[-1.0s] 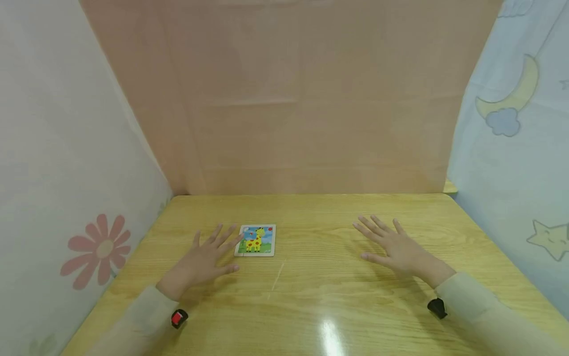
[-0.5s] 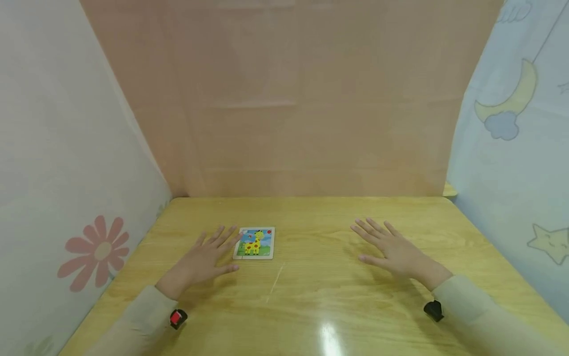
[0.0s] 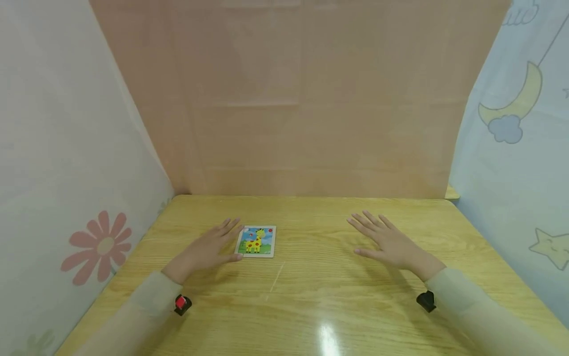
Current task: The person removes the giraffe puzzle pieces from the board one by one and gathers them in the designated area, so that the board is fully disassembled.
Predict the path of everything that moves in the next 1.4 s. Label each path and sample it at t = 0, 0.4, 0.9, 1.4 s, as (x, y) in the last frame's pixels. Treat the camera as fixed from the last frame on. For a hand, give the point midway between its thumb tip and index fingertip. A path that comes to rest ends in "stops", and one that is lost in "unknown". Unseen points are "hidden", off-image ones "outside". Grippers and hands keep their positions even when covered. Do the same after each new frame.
left hand: (245, 243) (248, 237) (255, 234) (261, 239)

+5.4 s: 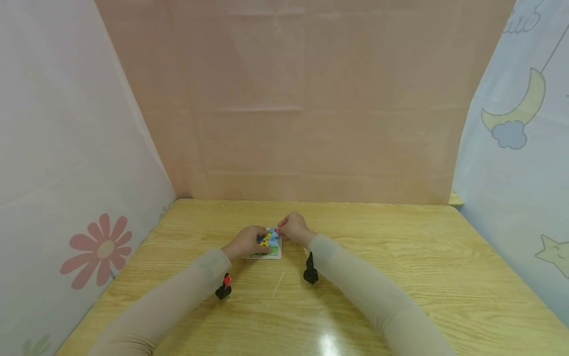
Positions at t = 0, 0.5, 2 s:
blue puzzle piece with red mark: (274, 232) (271, 228) (299, 221)
right hand: (281, 232) (277, 228) (306, 220)

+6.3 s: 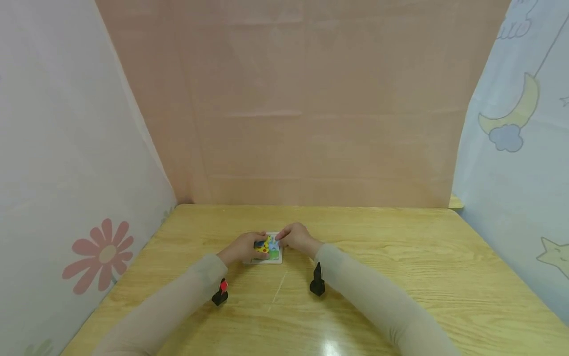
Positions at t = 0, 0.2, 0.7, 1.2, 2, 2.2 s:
light blue puzzle piece with yellow tab: (274, 245) (274, 245) (277, 240) (288, 232) (312, 227) (318, 227)
right hand: (281, 245) (281, 245) (285, 238) (297, 229) (322, 224) (326, 224)

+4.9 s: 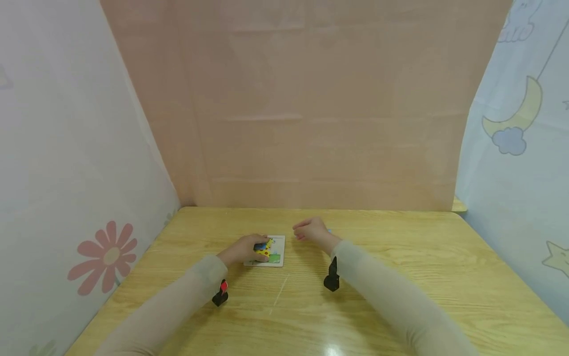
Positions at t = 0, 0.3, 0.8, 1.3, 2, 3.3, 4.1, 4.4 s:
green puzzle piece: (275, 258) (275, 258) (275, 258) (273, 257) (274, 256) (291, 238) (323, 222) (333, 222)
right hand: (298, 232) (289, 240) (281, 253) (280, 260) (281, 256) (298, 236) (332, 222) (342, 221)

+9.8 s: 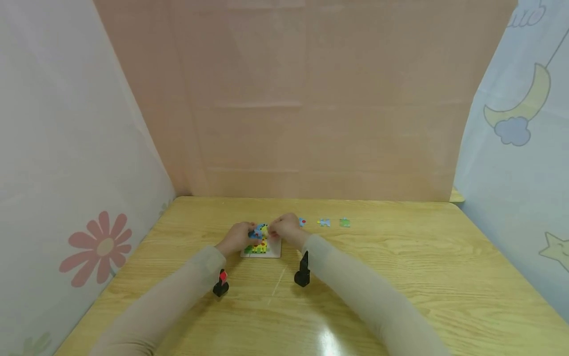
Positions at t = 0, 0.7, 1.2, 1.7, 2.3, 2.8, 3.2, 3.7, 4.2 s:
giraffe head puzzle piece: (262, 229) (282, 232) (297, 236) (301, 238) (300, 239) (299, 239) hidden hidden hidden
right hand: (272, 230) (292, 234) (307, 237) (311, 240) (312, 239) (302, 234) (288, 229) (276, 227) (267, 240)

